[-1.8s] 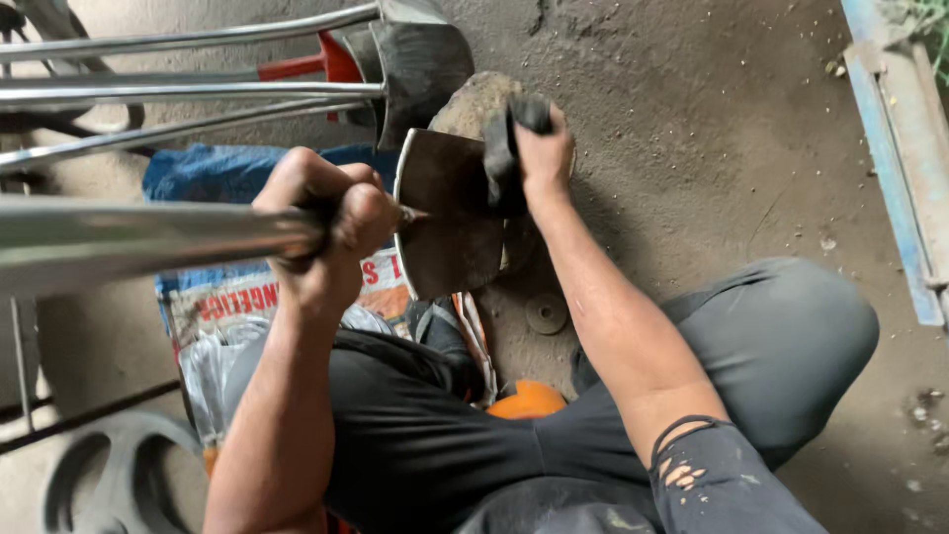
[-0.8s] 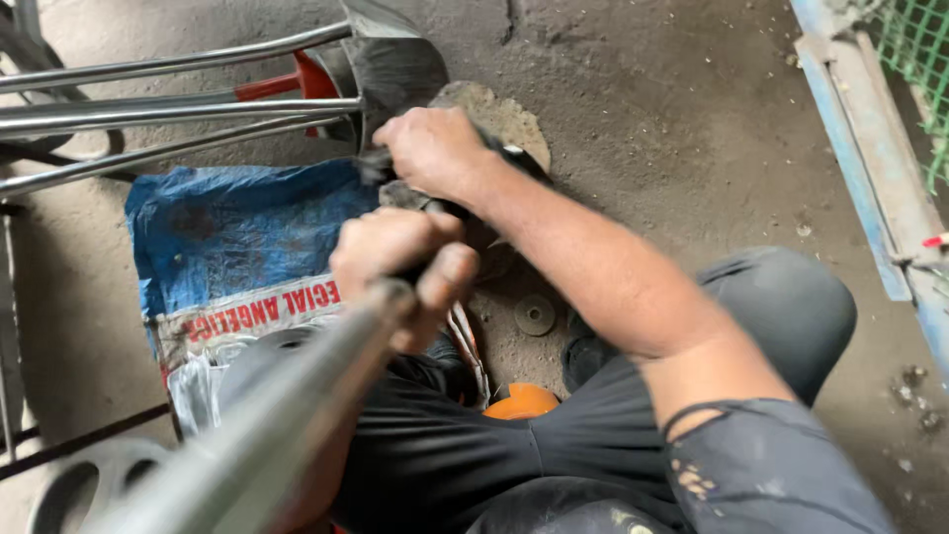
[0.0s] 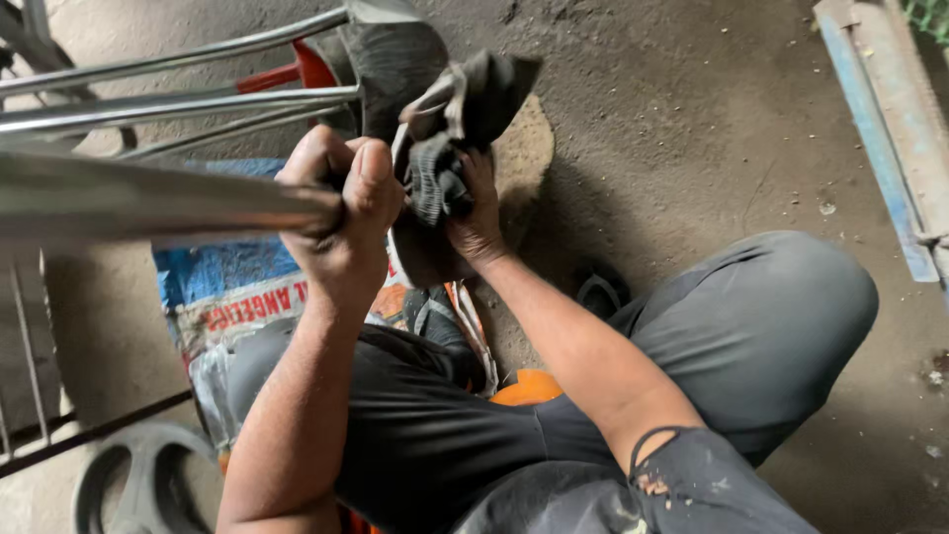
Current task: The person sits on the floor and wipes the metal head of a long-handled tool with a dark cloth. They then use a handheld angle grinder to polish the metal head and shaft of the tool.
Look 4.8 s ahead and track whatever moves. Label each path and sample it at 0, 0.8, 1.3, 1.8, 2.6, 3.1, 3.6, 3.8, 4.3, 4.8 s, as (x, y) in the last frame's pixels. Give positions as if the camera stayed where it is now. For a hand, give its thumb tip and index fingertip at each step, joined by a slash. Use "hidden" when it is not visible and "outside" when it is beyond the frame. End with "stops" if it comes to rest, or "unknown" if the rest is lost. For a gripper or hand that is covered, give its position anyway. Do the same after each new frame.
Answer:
steel shovel with D-handle: (329, 211) (320, 199) (298, 198) (287, 184) (280, 190) (262, 179) (280, 204) (294, 210) (278, 205) (264, 174)
dark cloth: (460, 133) (427, 196) (450, 219) (467, 226) (462, 249) (461, 223) (479, 186) (479, 191) (505, 168) (485, 282)
left hand: (379, 158)/(355, 198) (367, 150)/(354, 206) (328, 134)/(325, 194) (316, 127)/(315, 185) (303, 123)/(310, 184) (286, 130)/(291, 179) (308, 147)/(313, 203) (320, 155)/(323, 180) (315, 159)/(308, 210) (286, 123)/(301, 173)
right hand: (439, 171)/(442, 150) (416, 217)/(424, 184) (424, 251)/(419, 214) (439, 274)/(440, 233) (438, 268)/(446, 234) (414, 218)/(429, 192) (461, 181)/(461, 164) (430, 195)/(444, 182) (500, 210)/(499, 189) (490, 273)/(482, 237)

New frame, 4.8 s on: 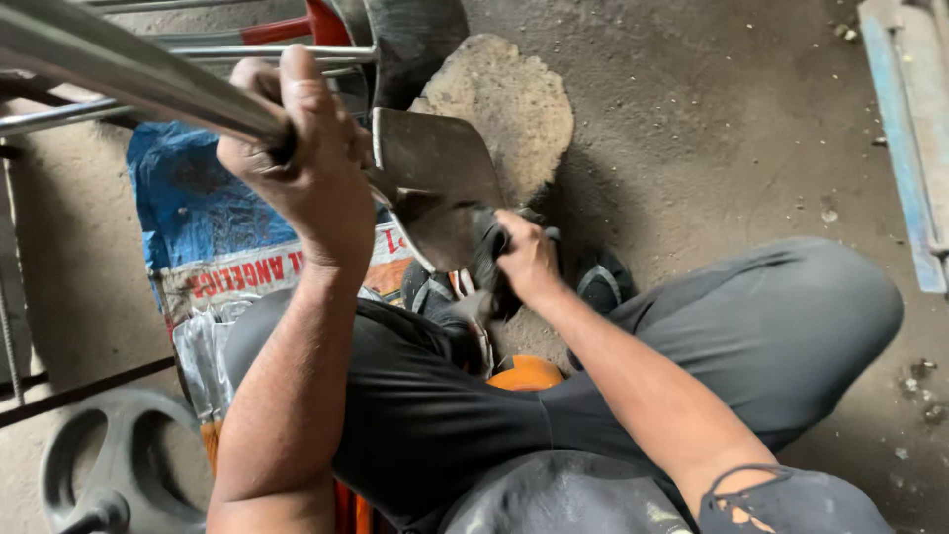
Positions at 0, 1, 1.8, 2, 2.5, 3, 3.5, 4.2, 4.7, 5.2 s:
steel shovel with D-handle: (274, 131) (297, 217) (273, 245) (215, 210) (219, 177) (160, 206) (166, 199) (182, 179) (191, 195) (184, 203)
dark cloth: (492, 260) (462, 115) (593, 122) (547, 162) (582, 131) (482, 232) (453, 232) (518, 187) (538, 93) (534, 70)
left hand: (301, 72)/(314, 132) (331, 130)/(327, 186) (319, 213)/(332, 190) (64, 219)/(146, 191) outside/(78, 207) outside/(25, 190) outside/(34, 197) outside/(48, 187) outside/(61, 221) (18, 179)/(61, 235)
right hand: (499, 250)/(493, 212) (475, 102)/(497, 74) (593, 86)/(597, 73) (548, 142)/(565, 139) (547, 167)/(553, 135) (472, 245)/(477, 224) (469, 242)/(468, 214) (498, 198)/(508, 178) (536, 90)/(534, 67) (540, 106)/(546, 73)

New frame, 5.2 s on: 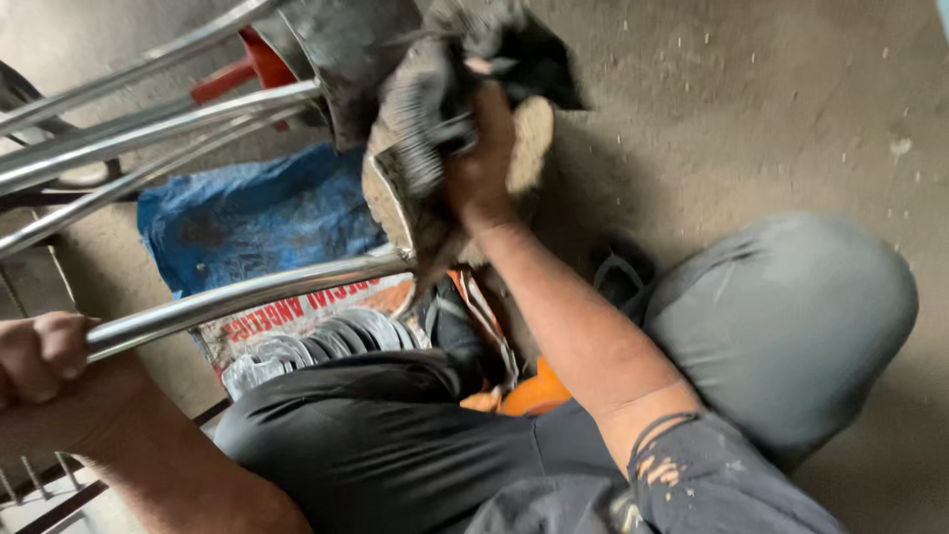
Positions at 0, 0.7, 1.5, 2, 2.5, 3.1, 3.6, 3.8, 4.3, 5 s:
steel shovel with D-handle: (133, 329) (135, 298) (160, 276) (196, 266) (240, 254) (210, 365) (178, 486) (237, 441) (308, 374) (326, 337)
dark cloth: (452, 92) (433, 262) (493, 236) (872, 150) (761, 337) hidden hidden hidden hidden hidden
left hand: outside/(21, 400) outside/(19, 354) (23, 312)/(80, 340) unknown
right hand: (470, 129)/(468, 91) (431, 259)/(423, 245) (504, 241)/(509, 211) (879, 144)/(881, 139) (764, 321)/(783, 311) (709, 299)/(734, 261) (401, 268)/(388, 265) (400, 211)/(424, 215) (426, 202)/(421, 193) (467, 158)/(444, 156)

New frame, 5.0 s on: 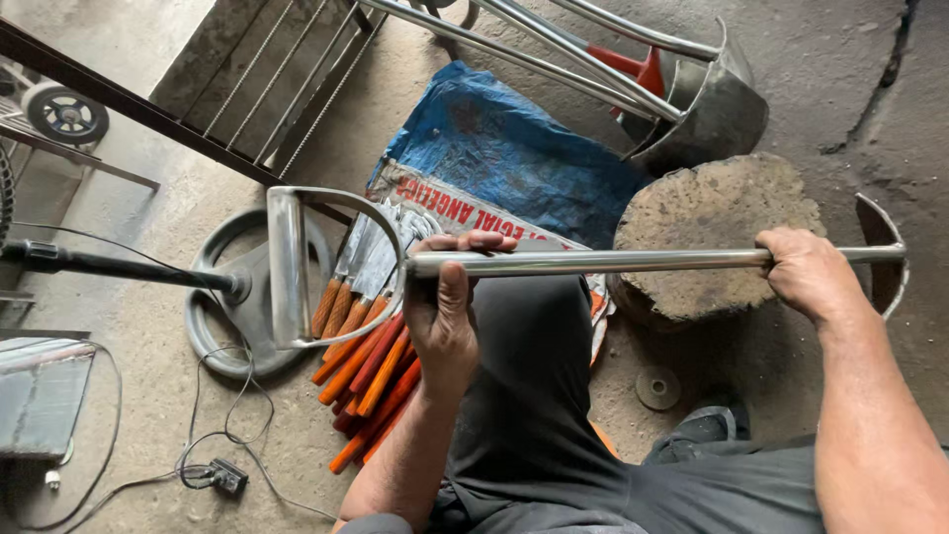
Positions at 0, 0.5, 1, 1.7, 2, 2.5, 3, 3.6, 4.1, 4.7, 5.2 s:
steel shovel with D-handle: (623, 261) (642, 262) (641, 253) (628, 242) (633, 250) (630, 248) (634, 252) (673, 250) (674, 253) (718, 292) (670, 234)
left hand: (452, 271)/(461, 247) (482, 268)/(477, 247) (290, 241)/(364, 186) (340, 205)/(339, 240) (351, 246)/(344, 217) (304, 171)/(351, 183) (401, 326)/(370, 274) (474, 222)/(484, 217) (506, 190)/(498, 215) (588, 228)/(574, 258) (579, 139)/(576, 178)
right hand: (772, 266)/(756, 247) (712, 274)/(700, 255) (697, 260)/(704, 253) (699, 238)/(702, 247) (687, 236)/(702, 251) (686, 234)/(700, 250) (694, 236)/(706, 255) (697, 240)/(708, 243) outside outside outside

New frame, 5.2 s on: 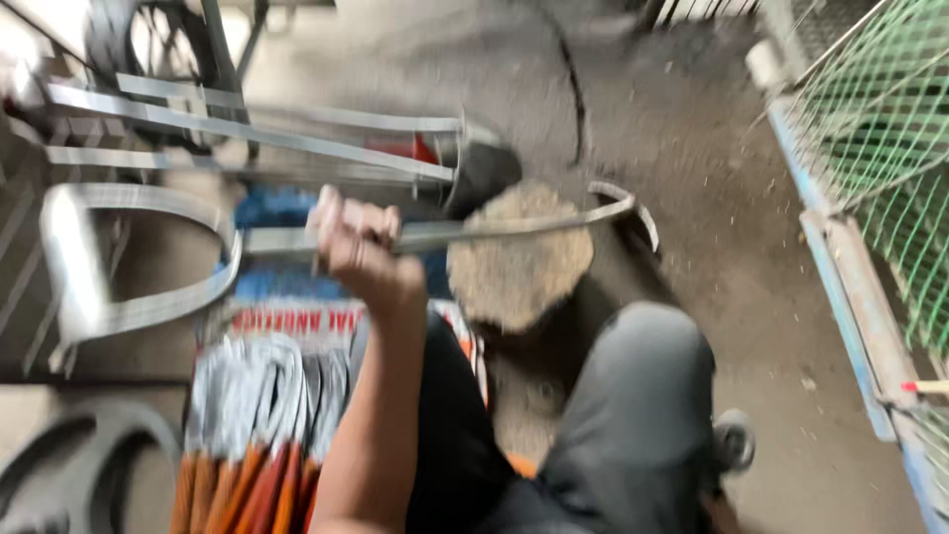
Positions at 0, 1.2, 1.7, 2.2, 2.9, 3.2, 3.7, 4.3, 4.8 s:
steel shovel with D-handle: (430, 234) (464, 219) (447, 239) (448, 234) (439, 234) (429, 215) (413, 218) (395, 221) (394, 221)
angle grinder: (727, 452) (588, 201) (547, 216) (523, 223) (498, 244) (504, 235) (493, 232) (476, 234) (471, 228)
left hand: (316, 194)/(332, 225) (394, 239)/(384, 219) (391, 267)/(379, 253) (395, 271)/(379, 257) (391, 247)/(388, 250) (344, 244)/(349, 234) (338, 254)/(331, 233) stops
right hand: (707, 415)/(688, 403) (622, 213)/(581, 194) (556, 228)/(541, 200) (506, 254)/(531, 189) (480, 269)/(509, 212) (483, 256)/(514, 209) (473, 275)/(509, 205) (460, 282)/(491, 203) (457, 280)/(488, 197)

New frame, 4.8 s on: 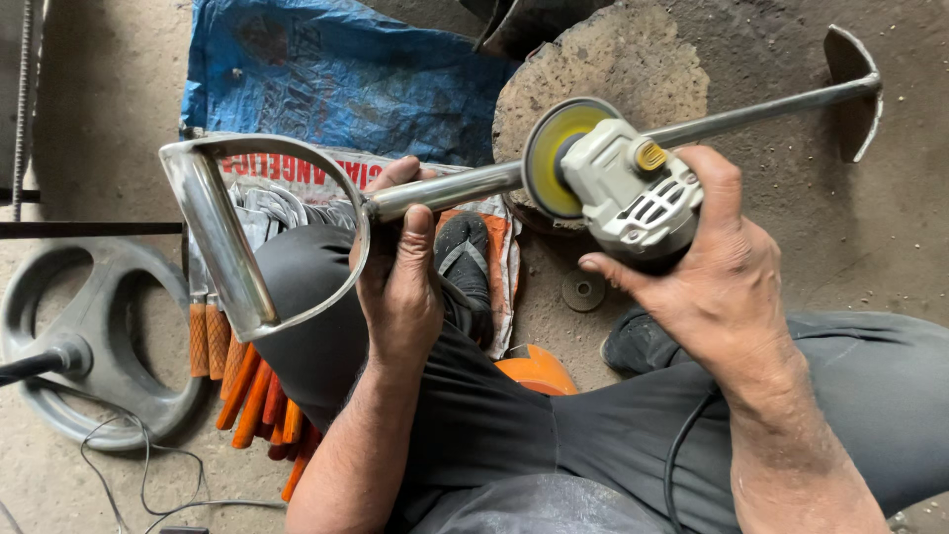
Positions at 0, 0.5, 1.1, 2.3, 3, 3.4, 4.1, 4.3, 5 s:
steel shovel with D-handle: (512, 177) (499, 181) (558, 154) (573, 183) (586, 190) (546, 214) (631, 206) (644, 200) (633, 201)
angle grinder: (630, 200) (617, 205) (704, 171) (702, 167) (707, 180) (684, 219) (584, 287) (592, 271) (557, 297)
left hand: (417, 216)/(408, 170) (421, 217)/(410, 170) (487, 172)/(459, 158) (438, 192)/(449, 194) (212, 290)/(154, 252) (307, 248)/(266, 225) (338, 238)/(289, 220) (342, 243)/(293, 225) (346, 239)/(294, 220)
right hand: (585, 272)/(679, 156) (577, 265)/(664, 152) (634, 230)/(754, 136) (642, 227)/(757, 127) (647, 241)/(768, 143) (635, 294)/(740, 171) (571, 361)/(638, 228) (574, 336)/(649, 199) (572, 357)/(613, 230)

